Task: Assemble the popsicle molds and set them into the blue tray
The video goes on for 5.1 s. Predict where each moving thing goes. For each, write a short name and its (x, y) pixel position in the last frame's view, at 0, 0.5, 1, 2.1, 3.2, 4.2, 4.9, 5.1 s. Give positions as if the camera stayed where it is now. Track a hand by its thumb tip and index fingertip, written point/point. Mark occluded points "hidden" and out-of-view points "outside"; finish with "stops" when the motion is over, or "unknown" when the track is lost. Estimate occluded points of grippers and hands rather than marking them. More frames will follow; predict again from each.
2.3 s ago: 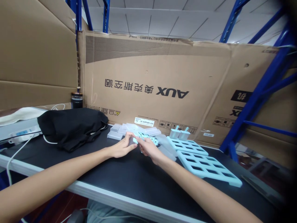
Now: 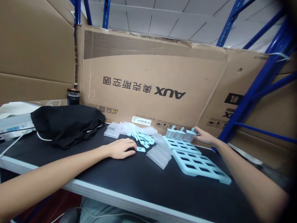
clear popsicle mold cup: (111, 134) (111, 134) (111, 134) (118, 137) (123, 137) (122, 137) (123, 139) (125, 138)
light blue mold lid: hidden hidden hidden hidden (129, 132) (125, 136) (126, 133) (128, 131)
left hand: (135, 153)/(138, 151) (134, 153)/(138, 151) (134, 152)/(137, 150) (114, 143)/(119, 137) (129, 142)/(130, 134) (129, 141)/(130, 137) (127, 140)/(129, 131) (127, 140)/(129, 131)
right hand: (192, 136)/(192, 133) (193, 135)/(191, 132) (186, 139)/(188, 133) unknown

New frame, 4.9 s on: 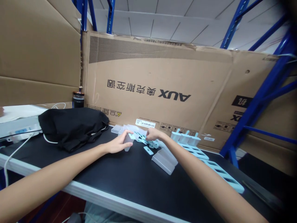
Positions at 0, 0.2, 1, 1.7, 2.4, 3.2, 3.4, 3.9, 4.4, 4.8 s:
clear popsicle mold cup: (129, 142) (131, 141) (132, 141) (161, 124) (176, 139) (177, 139) stops
light blue mold lid: (132, 136) (133, 134) (133, 134) (161, 119) (177, 134) (178, 133) stops
light blue popsicle stick: hidden (147, 121) (137, 124) (165, 116) (178, 131) stops
clear popsicle mold cup: hidden hidden hidden hidden hidden (117, 133) (119, 135) (123, 133) (139, 144) (135, 144)
light blue mold lid: hidden hidden hidden hidden hidden hidden hidden hidden (148, 136) (138, 143)
left hand: (132, 143)/(134, 134) (132, 143)/(134, 134) (129, 144)/(133, 133) (121, 131)/(121, 126) (117, 134)/(115, 131) (118, 137)/(117, 132) (119, 138)/(117, 133) (123, 137)/(121, 135) (145, 156)/(141, 140) (141, 155)/(142, 134)
right hand: (148, 139)/(149, 139) (143, 128)/(143, 127) (135, 131)/(135, 129) (155, 122)/(161, 119) (173, 140)/(181, 136) (177, 134)/(183, 135) (159, 138)/(162, 140) (154, 140)/(153, 140) (148, 138)/(146, 134) (142, 143)/(137, 141)

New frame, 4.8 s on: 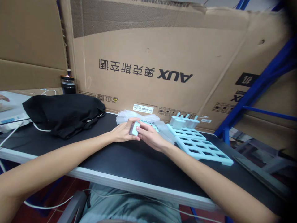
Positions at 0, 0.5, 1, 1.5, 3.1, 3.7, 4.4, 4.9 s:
clear popsicle mold cup: (132, 129) (128, 126) (134, 127) (136, 127) (136, 127) (199, 126) hidden hidden
light blue mold lid: (135, 128) (131, 125) (137, 122) (137, 121) (138, 123) hidden hidden hidden
light blue popsicle stick: hidden hidden hidden (143, 109) (140, 119) hidden hidden hidden
left hand: (139, 139)/(139, 119) (134, 129)/(135, 123) (135, 130)/(137, 120) (136, 130)/(134, 121) (133, 131)/(136, 123) (125, 125)/(124, 120) (123, 124)/(121, 120) (120, 124)/(120, 119)
right hand: (139, 127)/(134, 126) (143, 120)/(142, 121) (145, 124)/(144, 123) (140, 110)/(140, 108) (133, 128)/(140, 117) (188, 120)/(198, 118) unknown

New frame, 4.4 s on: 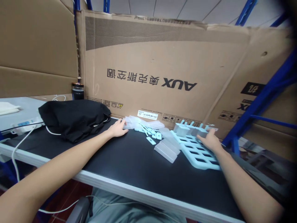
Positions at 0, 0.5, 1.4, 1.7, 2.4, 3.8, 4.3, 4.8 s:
clear popsicle mold cup: (169, 147) (169, 147) (161, 147) (156, 148) (146, 135) (140, 139) (128, 130) (135, 134)
left hand: (128, 131)/(126, 126) (125, 130)/(125, 125) (130, 119)/(128, 121) (128, 119)/(126, 120) (130, 131)/(130, 125) (137, 148)/(137, 139) (133, 123)/(130, 116) (140, 136)/(140, 125)

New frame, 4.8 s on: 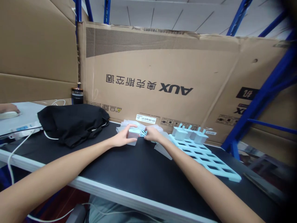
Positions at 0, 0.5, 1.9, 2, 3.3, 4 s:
clear popsicle mold cup: (132, 138) (134, 139) (190, 138) (191, 137) hidden hidden
light blue mold lid: (135, 130) (135, 131) (192, 132) (192, 131) hidden hidden
light blue popsicle stick: (144, 132) (140, 120) (197, 129) (197, 128) hidden hidden
left hand: (137, 140)/(138, 129) (138, 140)/(137, 132) (124, 135)/(124, 130) (124, 135)/(124, 130) (127, 139)/(130, 133) (127, 135)/(127, 129)
right hand: (146, 137)/(145, 132) (139, 126)/(138, 118) (188, 134)/(195, 132) (187, 134)/(195, 132) (154, 131)/(152, 132) (141, 138)/(138, 133)

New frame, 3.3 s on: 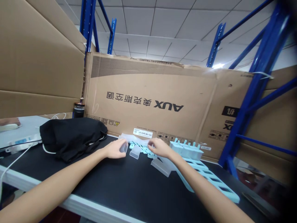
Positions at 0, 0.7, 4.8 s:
left hand: (125, 153)/(128, 146) (124, 148)/(125, 142) (132, 167)/(132, 162)
right hand: (151, 145)/(150, 146) (138, 151)/(135, 147) unknown

